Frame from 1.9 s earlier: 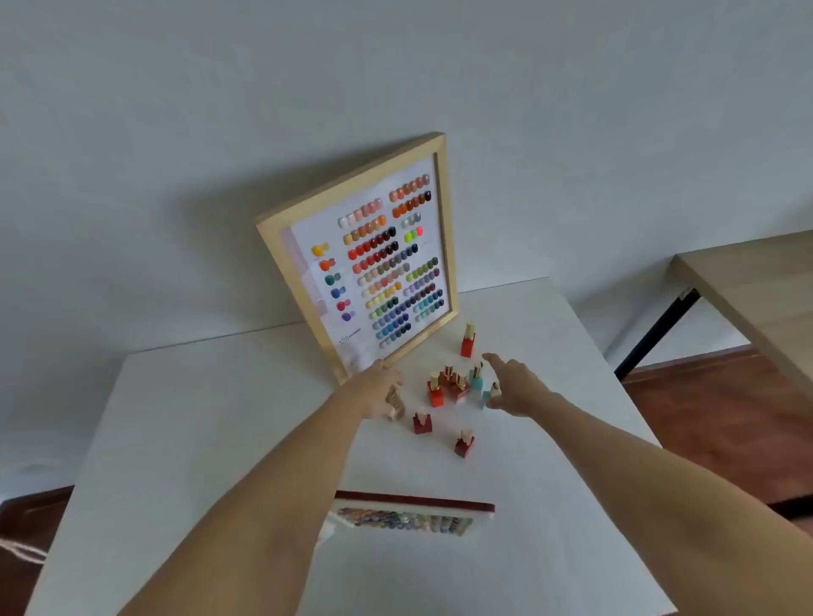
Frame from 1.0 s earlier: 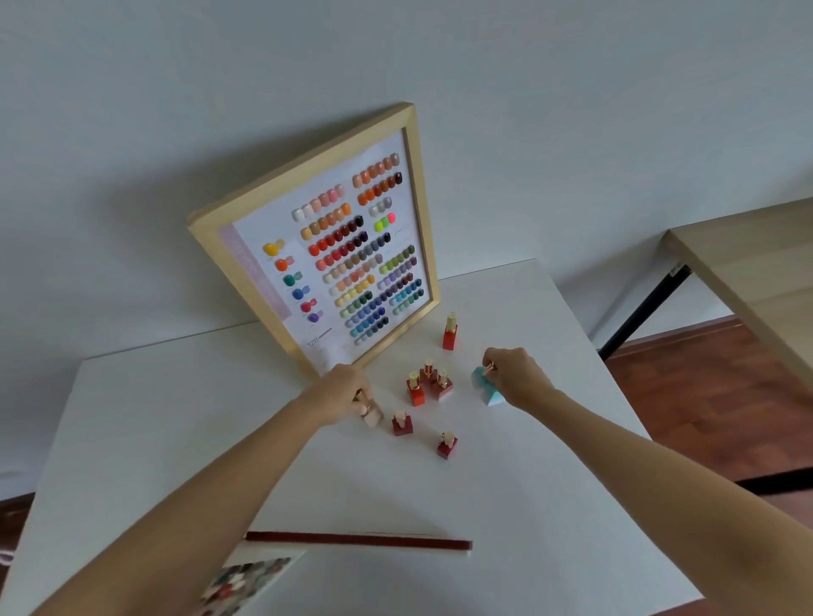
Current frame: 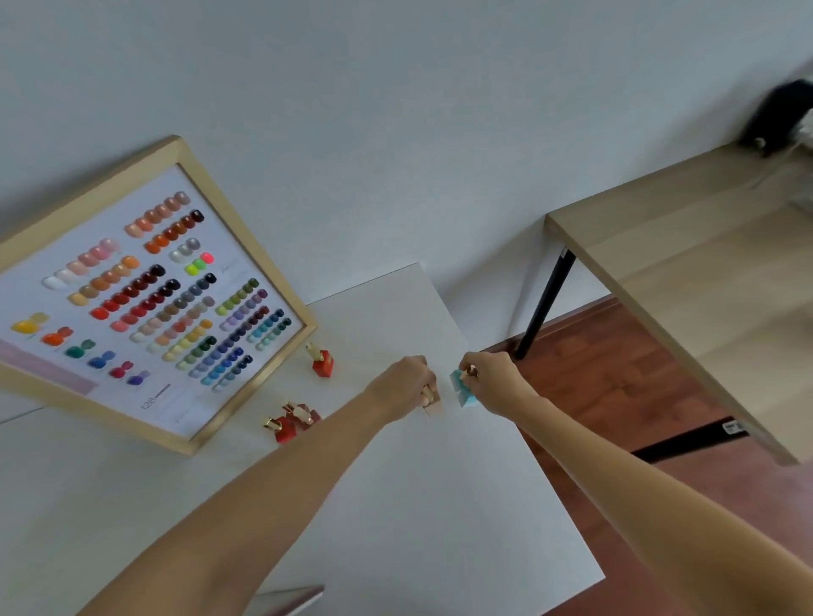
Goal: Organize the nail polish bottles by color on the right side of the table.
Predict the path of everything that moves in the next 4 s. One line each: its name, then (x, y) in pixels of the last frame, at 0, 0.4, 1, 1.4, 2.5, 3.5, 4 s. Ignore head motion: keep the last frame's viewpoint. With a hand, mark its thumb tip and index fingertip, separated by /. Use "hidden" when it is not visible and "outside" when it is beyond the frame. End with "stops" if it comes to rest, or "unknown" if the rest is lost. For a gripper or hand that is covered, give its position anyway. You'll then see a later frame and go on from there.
pair of beige nail polish bottles: (429, 396) (448, 396) (443, 387) stops
pair of dusty pink nail polish bottles: (305, 417) (305, 417) (305, 417) (305, 417) (299, 419) (489, 434) (480, 421)
bright red nail polish bottle: (282, 429) (282, 429) (282, 429) (282, 429) (284, 434) (445, 430) (465, 421)
dark red nail polish bottle: (268, 471) (268, 471) (268, 471) (268, 471) (278, 458) (429, 447) (454, 433)
left hand: (422, 396)/(429, 388) (438, 391)/(445, 386) (328, 420)/(335, 370) (236, 483)/(249, 413) (273, 430)/(277, 415) (436, 420)/(444, 414) (458, 410)/(472, 382)
right hand: (468, 372)/(463, 369) (470, 384)/(461, 363) (466, 412)/(464, 357) (375, 417)/(365, 370) (287, 406)/(290, 401) (500, 424)/(492, 433) (485, 410)/(483, 410)

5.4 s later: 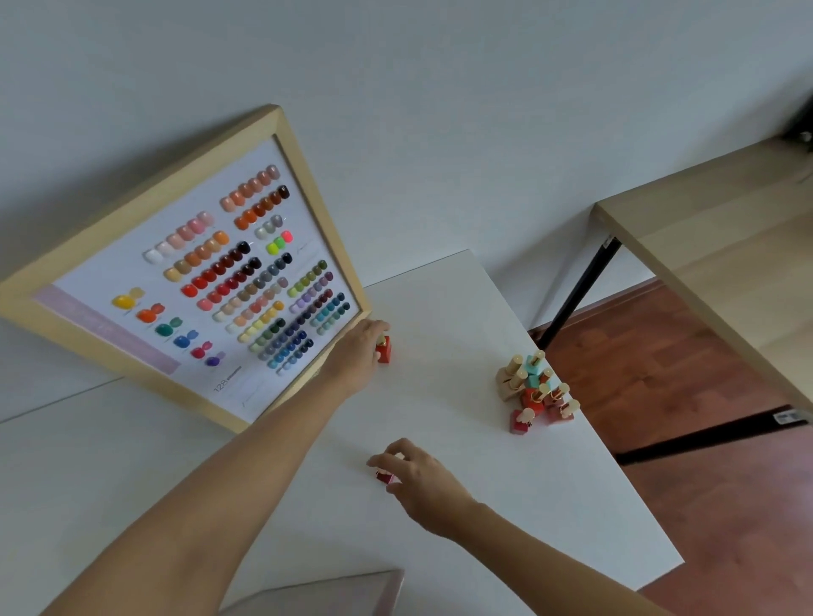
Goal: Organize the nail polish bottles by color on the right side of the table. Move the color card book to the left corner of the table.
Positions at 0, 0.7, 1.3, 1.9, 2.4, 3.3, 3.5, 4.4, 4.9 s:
bright red nail polish bottle: (384, 349) (426, 379) (500, 406) (509, 400) stops
berry red nail polish bottle: (384, 475) (465, 461) (567, 449) (570, 439) (578, 443) (564, 571) (564, 571) hidden hidden
color card book: (324, 596) (324, 596) (324, 596) (324, 596) (324, 596) (254, 528) (257, 522) outside outside
left hand: (375, 347)/(387, 323) (427, 369)/(421, 365) (517, 399)/(504, 403) (537, 398)/(518, 396) (522, 397)/(506, 373) outside outside outside outside
right hand: (393, 476)/(372, 457) (474, 454)/(464, 442) (578, 446)/(570, 442) (574, 437)/(570, 433) (573, 438)/(573, 418) outside/(269, 612) outside outside outside

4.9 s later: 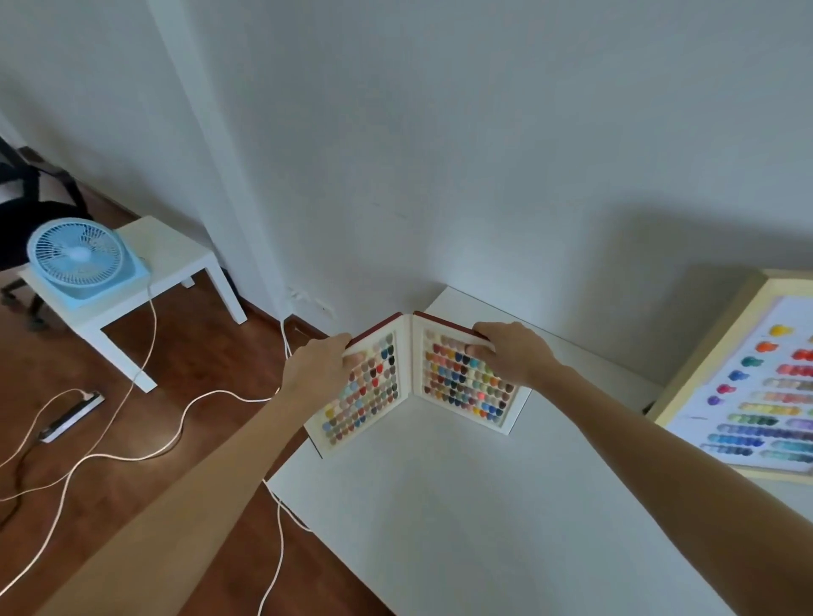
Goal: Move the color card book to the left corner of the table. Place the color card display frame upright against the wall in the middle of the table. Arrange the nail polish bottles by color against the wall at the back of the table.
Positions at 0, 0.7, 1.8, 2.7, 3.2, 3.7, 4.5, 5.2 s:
wooden color card display frame: (762, 387) (762, 387) (797, 380) (747, 352) (748, 354) (745, 352) (713, 336) (713, 336)
left hand: (358, 348)/(344, 352) (451, 314)/(446, 289) (742, 381)/(725, 323) (669, 315)/(684, 261) (669, 318)/(684, 265) (682, 331)/(699, 276) outside outside
right hand: (471, 342)/(470, 342) (539, 330)/(544, 322) outside outside outside outside outside outside

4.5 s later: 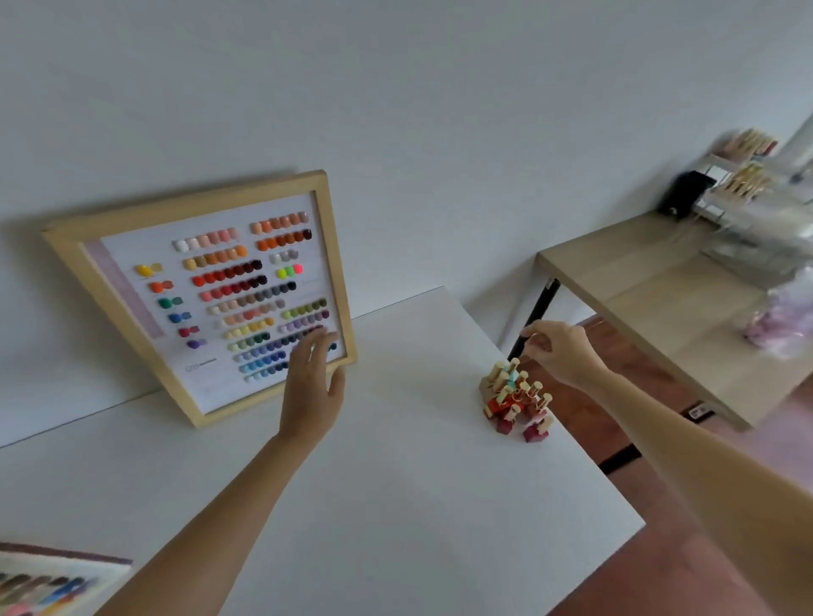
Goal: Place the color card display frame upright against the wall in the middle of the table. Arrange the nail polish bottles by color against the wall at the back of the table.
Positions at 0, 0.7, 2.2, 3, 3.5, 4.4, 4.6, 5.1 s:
pair of beige nail polish bottles: (494, 378) (494, 378) (496, 384) (439, 303) (436, 287) stops
pair of teal nail polish bottles: (514, 377) (514, 377) (521, 382) (462, 293) (446, 282) stops
left hand: (340, 365)/(337, 334) (499, 381)/(505, 359) (493, 378)/(496, 370) (435, 302)/(438, 297) (429, 284)/(433, 276) (437, 295)/(430, 293) (437, 294)/(430, 293) (438, 308)/(425, 301)
right hand: (532, 347)/(523, 338) (549, 359)/(529, 351) (524, 375)/(512, 371) (473, 286)/(462, 286) (456, 276)/(443, 276) (449, 294)/(443, 287) (448, 295)/(443, 288) (460, 304)/(460, 291)

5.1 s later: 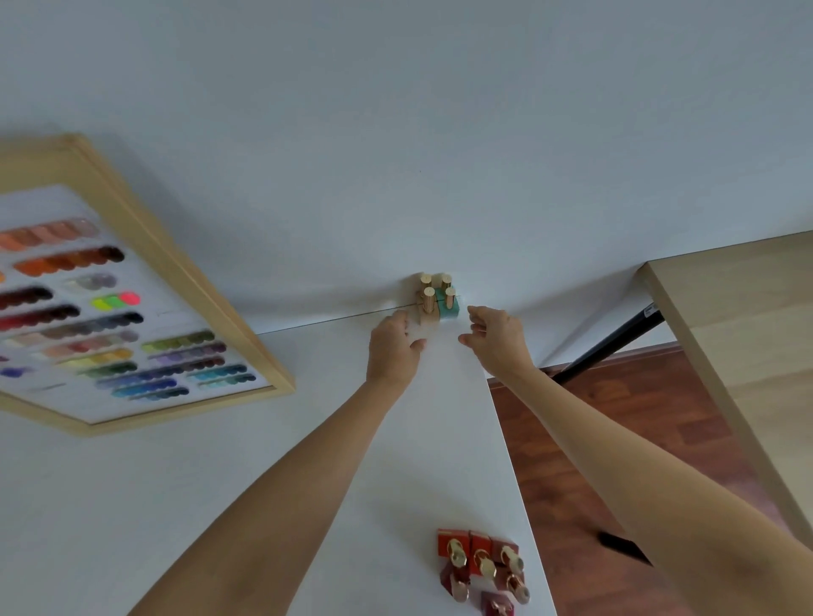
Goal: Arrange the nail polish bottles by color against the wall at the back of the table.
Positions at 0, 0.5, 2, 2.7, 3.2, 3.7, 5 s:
pair of dusty pink nail polish bottles: (509, 569) (509, 569) (509, 569) (510, 557) (502, 538) (467, 460) (405, 333)
bright red nail polish bottle: (481, 556) (481, 556) (457, 538) (457, 515) (458, 514) (417, 462) (387, 347)
bright red nail polish bottle: (453, 546) (453, 546) (444, 519) (450, 506) (457, 504) (411, 450) (376, 333)
left hand: (424, 341)/(410, 324) (427, 465)/(433, 433) (437, 534)/(451, 502) (453, 553)/(447, 512) (463, 550)/(452, 504) (422, 486)/(410, 452) (412, 360)/(365, 327)
right hand: (463, 340)/(473, 315) (513, 441)/(511, 413) (457, 571)/(467, 547) (518, 608)/(504, 547) (502, 577)/(493, 533) (462, 490)/(460, 467) (410, 356)/(422, 330)

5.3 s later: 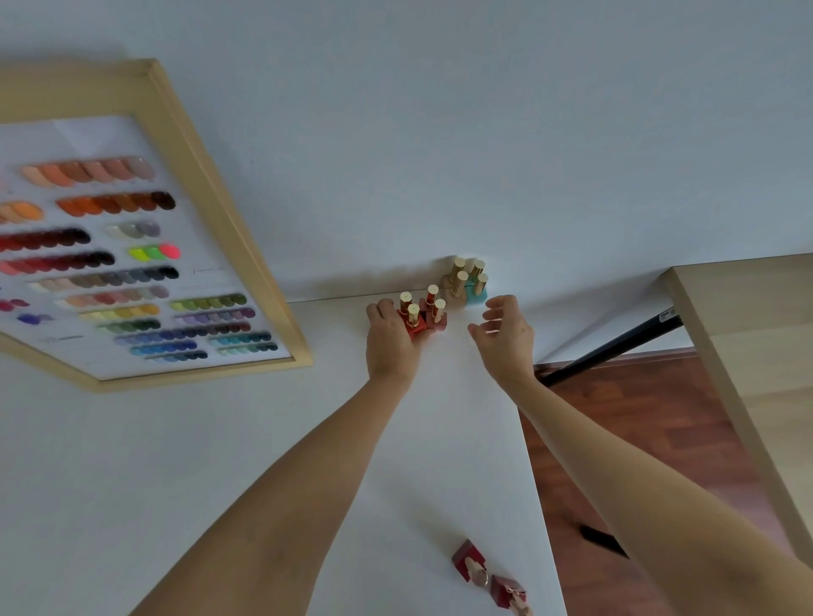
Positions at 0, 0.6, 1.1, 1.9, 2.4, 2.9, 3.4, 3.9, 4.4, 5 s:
pair of dusty pink nail polish bottles: (434, 311) (434, 297) (434, 289) stops
bright red nail polish bottle: (414, 320) (408, 306) (413, 301) stops
bright red nail polish bottle: (405, 307) (399, 292) (409, 284) (410, 277) stops
dark red nail polish bottle: (470, 561) (470, 561) (470, 561) (470, 561) (470, 561) (467, 567) (465, 570) (468, 560) (396, 413) (379, 296)
berry red nail polish bottle: (509, 593) (509, 593) (509, 593) (509, 593) (509, 593) (498, 587) (467, 577) (471, 558) (409, 417) (382, 311)
left hand: (442, 329)/(396, 309) (426, 324)/(390, 301) (430, 315)/(410, 304) (417, 338)/(398, 314) (443, 580)/(453, 525) (467, 582)/(465, 554) outside/(469, 568) (486, 591)/(467, 549) (416, 435)/(397, 411) (387, 326)/(376, 294)
right hand: (473, 325)/(486, 309) (436, 322)/(490, 278) (443, 306)/(474, 289) (471, 339)/(500, 304) (572, 576)/(526, 564) (512, 615)/(505, 600) outside/(501, 605) (519, 485)/(528, 522) (441, 422)/(458, 382) (436, 422)/(456, 379)

